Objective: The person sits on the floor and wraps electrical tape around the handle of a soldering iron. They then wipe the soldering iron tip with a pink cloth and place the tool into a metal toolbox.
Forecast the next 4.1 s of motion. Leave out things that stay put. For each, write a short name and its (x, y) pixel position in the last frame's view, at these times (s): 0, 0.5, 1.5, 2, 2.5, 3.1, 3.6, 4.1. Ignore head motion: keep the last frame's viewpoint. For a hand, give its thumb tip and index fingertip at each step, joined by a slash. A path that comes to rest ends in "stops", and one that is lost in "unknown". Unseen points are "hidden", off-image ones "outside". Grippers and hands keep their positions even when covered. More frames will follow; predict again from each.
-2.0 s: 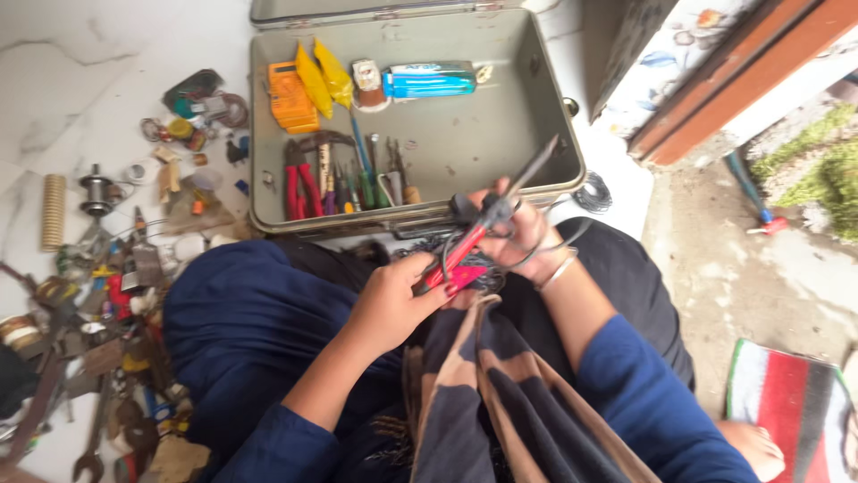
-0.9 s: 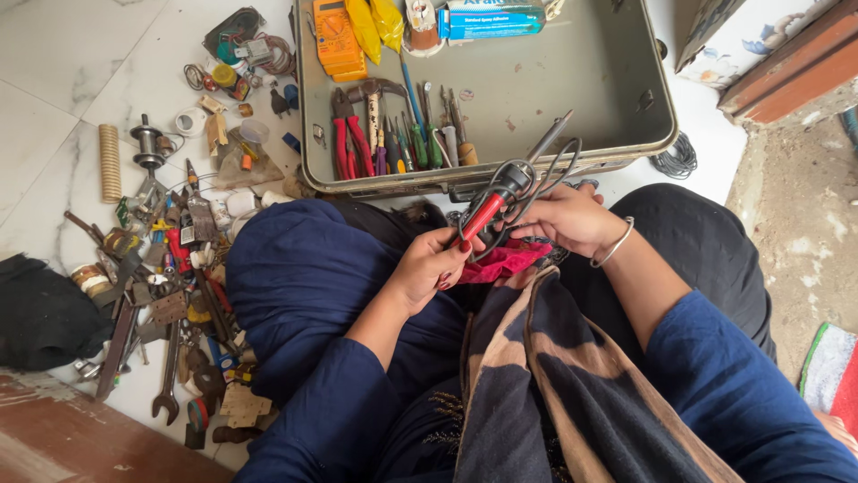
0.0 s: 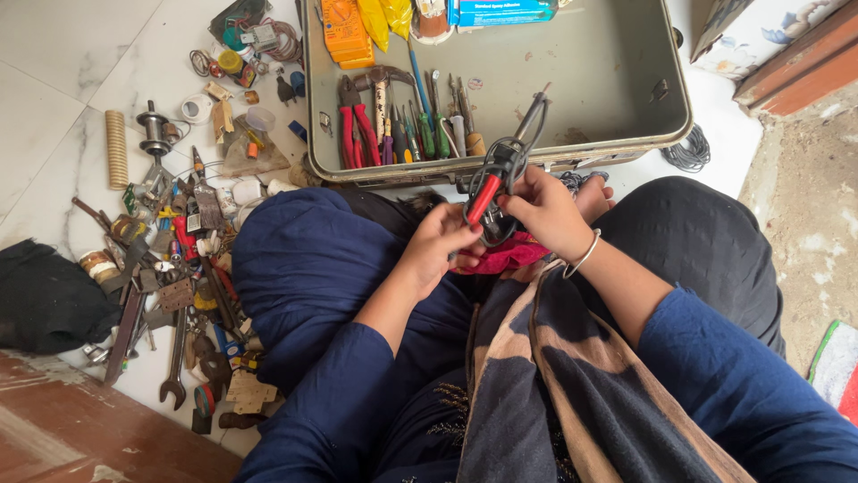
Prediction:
red-handled soldering iron with cord: (493, 180) (476, 189) (472, 188) (468, 195) (470, 193) (470, 181) (489, 181) (473, 175)
left hand: (472, 227)/(471, 218) (463, 222)/(476, 213) (467, 223)/(468, 213) (473, 223)/(468, 223) (466, 211)/(474, 213) (458, 208)/(466, 199) (444, 204)/(464, 201) (454, 208)/(466, 210)
right hand: (503, 202)/(504, 188) (490, 214)/(502, 212) (482, 229)/(479, 205) (481, 231)/(486, 216) (480, 227)/(485, 213) (476, 227)/(479, 203) (499, 202)/(504, 182) (488, 218)/(489, 193)

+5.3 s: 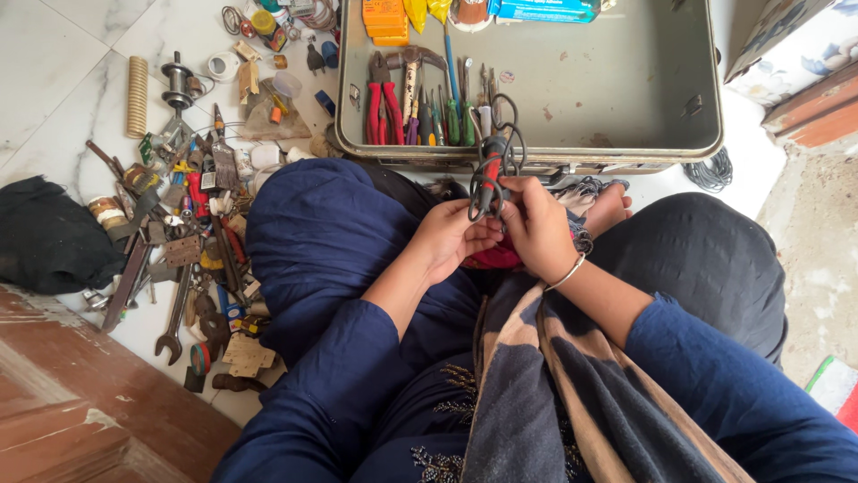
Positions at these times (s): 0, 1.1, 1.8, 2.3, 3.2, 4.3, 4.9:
left hand: (481, 203)/(492, 211) (472, 200)/(483, 193) (474, 199)/(492, 188) (491, 218)/(490, 189) (477, 212)/(468, 171) (487, 215)/(491, 183) (481, 211)/(479, 179)
right hand: (503, 202)/(507, 182) (508, 208)/(502, 186) (518, 198)/(503, 196) (519, 192)/(513, 199) (493, 232)/(500, 234) (499, 206)/(519, 191) (534, 186)/(525, 194)

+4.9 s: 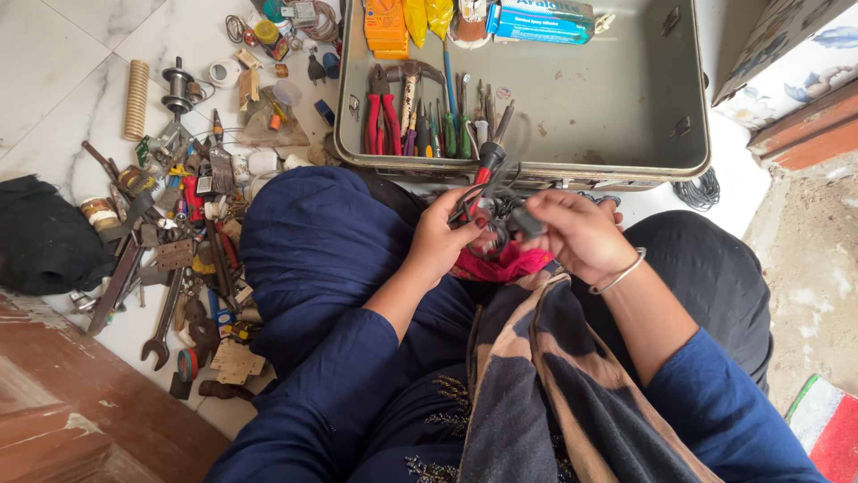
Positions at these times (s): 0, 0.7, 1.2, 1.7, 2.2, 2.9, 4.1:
red-handled soldering iron with cord: (485, 169) (525, 187) (522, 182) (518, 180) (517, 178) (489, 164) (498, 166)
left hand: (482, 223)/(480, 191) (491, 227)/(508, 212) (493, 231)/(505, 211) (490, 229)/(503, 216) (487, 226)/(499, 218) (476, 221)/(488, 203) (457, 202)/(442, 160)
right hand: (536, 200)/(526, 208) (548, 217)/(553, 193) (554, 206)/(573, 180) (551, 204)/(564, 167) (544, 208)/(563, 173) (541, 225)/(540, 210) (634, 164)/(620, 161)

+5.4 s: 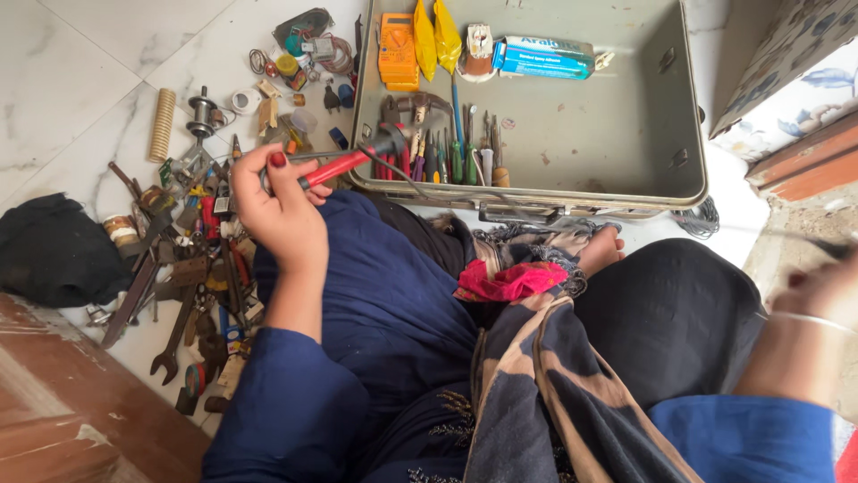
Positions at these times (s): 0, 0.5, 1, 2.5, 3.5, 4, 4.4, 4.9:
red-handled soldering iron with cord: (359, 157) (361, 162) (409, 160) (472, 202) (409, 274) (476, 240) (512, 196) (471, 179)
left hand: (278, 153)/(277, 146) (257, 133)/(259, 125) (312, 144)/(317, 139) (417, 180)/(421, 176) (475, 215)/(484, 222) (510, 232)/(526, 217) (439, 181)/(454, 152) (453, 182)/(454, 155)

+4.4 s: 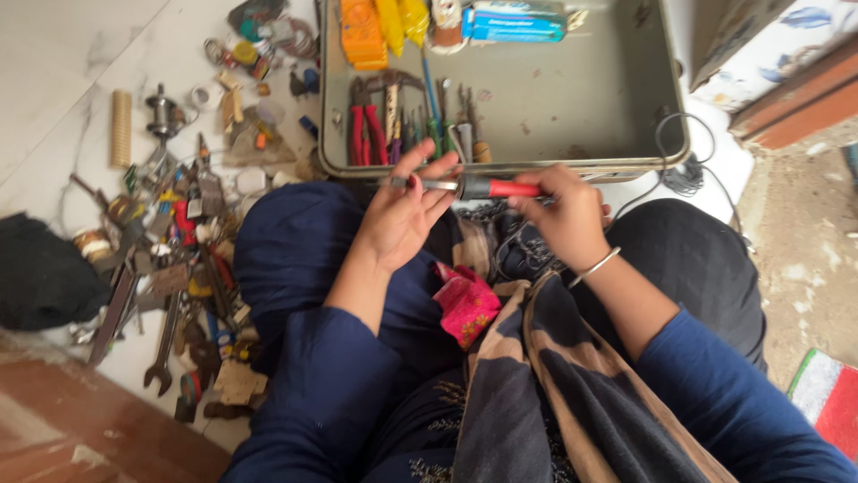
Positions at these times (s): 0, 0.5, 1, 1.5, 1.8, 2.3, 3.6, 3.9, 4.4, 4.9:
red-handled soldering iron with cord: (493, 188) (451, 173) (411, 169) (468, 232) (490, 255) (509, 251) (497, 244) (493, 235) (503, 239) (495, 243)
pink cloth: (466, 303) (466, 303) (471, 283) (547, 180) (507, 206) (539, 200) (515, 206) (556, 188) (498, 207) (494, 213)
left hand: (418, 179)/(431, 147) (434, 178)/(432, 150) (387, 167)/(393, 145) (458, 199)/(485, 220) (490, 227)/(503, 244) (510, 225)/(525, 247) (503, 225)/(509, 235) (486, 216)/(502, 226) (494, 230)/(503, 224) (477, 222)/(486, 234)
right hand: (513, 202)/(524, 180) (478, 203)/(482, 188) (477, 252)/(476, 250) (592, 159)/(569, 144) (521, 187)/(506, 182) (562, 156)/(544, 172) (526, 175)/(513, 185) (604, 154)/(574, 154) (498, 191)/(476, 197) (477, 212)/(473, 206)

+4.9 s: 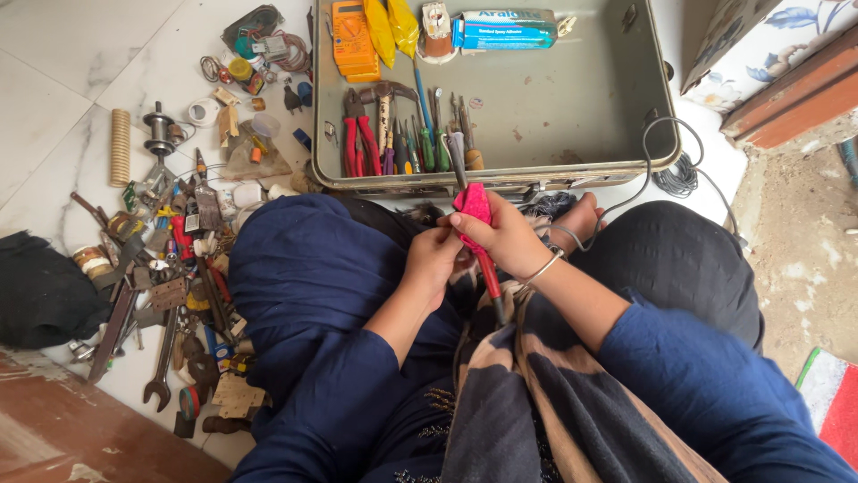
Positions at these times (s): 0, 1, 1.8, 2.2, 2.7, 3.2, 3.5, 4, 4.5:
red-handled soldering iron with cord: (479, 244) (462, 253) (457, 240) (402, 207) (429, 215) (290, 168) (377, 169) (392, 160) (373, 146)
pink cloth: (472, 216) (459, 245) (458, 233) (451, 246) (464, 247) (502, 229) (483, 228) (517, 220) (489, 256)
left hand: (461, 224)/(471, 236) (436, 189)/(449, 214) (409, 165)/(427, 187) (340, 143)/(362, 158) (367, 152)/(389, 171) (195, 148)/(229, 147) (331, 160)/(350, 157) (367, 163)/(392, 162) (356, 139)/(387, 126)
right hand: (458, 215)/(455, 208) (443, 252)/(454, 262) (448, 252)/(451, 258) (446, 262)/(445, 261) (448, 244)/(457, 261) (480, 224)/(502, 251) (467, 218)/(488, 250) (497, 206)/(516, 244) (473, 262)/(480, 273)

